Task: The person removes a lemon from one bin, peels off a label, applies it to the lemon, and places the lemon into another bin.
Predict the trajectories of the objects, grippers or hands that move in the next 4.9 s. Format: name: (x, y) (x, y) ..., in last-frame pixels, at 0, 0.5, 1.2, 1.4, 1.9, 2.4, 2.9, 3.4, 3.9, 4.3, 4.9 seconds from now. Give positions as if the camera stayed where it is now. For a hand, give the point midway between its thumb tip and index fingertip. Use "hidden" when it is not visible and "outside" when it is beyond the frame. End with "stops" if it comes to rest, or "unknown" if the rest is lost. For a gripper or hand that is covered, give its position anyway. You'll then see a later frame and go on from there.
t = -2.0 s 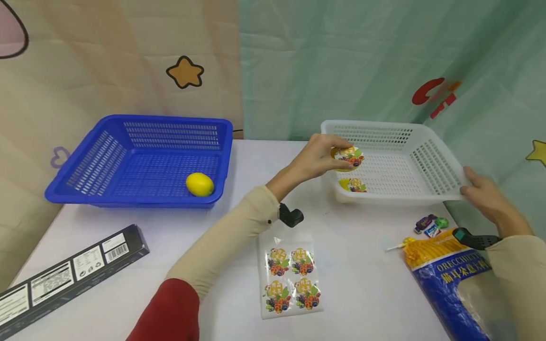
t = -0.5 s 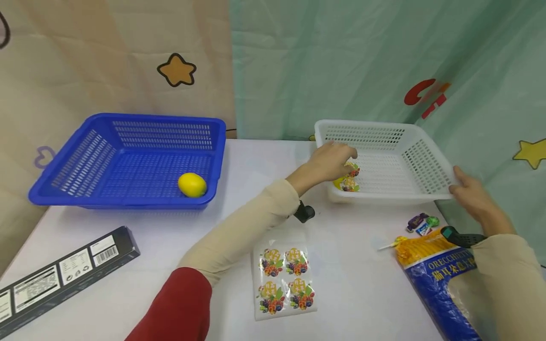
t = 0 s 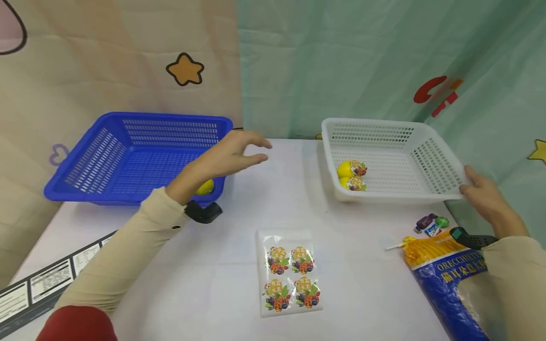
yellow lemon: (205, 186) (205, 186) (201, 184) (201, 185) (192, 169) (227, 160) (282, 180) (286, 196) (286, 201) stops
white sheet of fruit stickers: (288, 273) (288, 273) (288, 273) (288, 273) (288, 273) (288, 273) (288, 273) (288, 273) (293, 271) (296, 241) (301, 230)
colorful fruit sticker: (277, 260) (277, 260) (277, 260) (277, 260) (277, 260) (277, 260) (277, 260) (277, 260) (280, 259) (283, 231) (287, 217)
left hand: (267, 153) (192, 172) (196, 182) (197, 184) (188, 168) (222, 159) (280, 179) (285, 195) (285, 200) (284, 189) (287, 209)

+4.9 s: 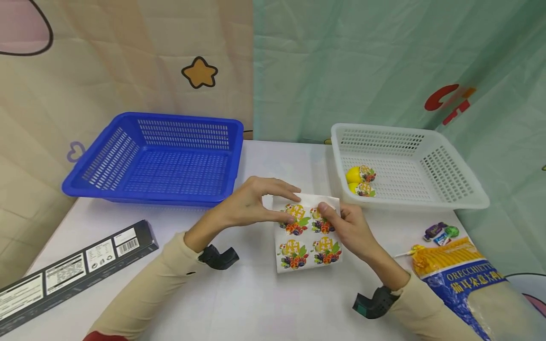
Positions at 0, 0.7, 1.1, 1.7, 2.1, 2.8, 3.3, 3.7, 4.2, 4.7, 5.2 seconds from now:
white sheet of fruit stickers: (307, 233) (309, 227) (309, 224) (305, 213) (305, 216) (287, 282) stops
colorful fruit sticker: (294, 219) (296, 213) (296, 211) (293, 202) (292, 206) (286, 198) (285, 198) (283, 202) (289, 208) stops
left hand: (294, 212) (303, 217) (300, 210) (295, 200) (292, 200) (281, 190) (279, 192) (279, 196) (283, 199) (282, 200) (288, 198)
right hand: (315, 211) (319, 208) (316, 211) (315, 210) (315, 213) (305, 266) (300, 205) (283, 203) stops

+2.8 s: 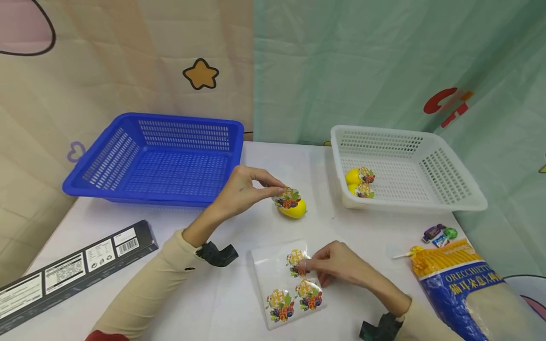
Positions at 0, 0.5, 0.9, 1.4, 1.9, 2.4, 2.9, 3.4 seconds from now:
colorful fruit sticker: (287, 198) (285, 199) (284, 202) (289, 209) (288, 208) (291, 205) (297, 206) hidden
left hand: (281, 191) (279, 192) (279, 197) (283, 200) (283, 200) (288, 199) (294, 201) unknown
right hand: (305, 267) (299, 205) (283, 204) (282, 210) (280, 208) (283, 206) (289, 205) unknown

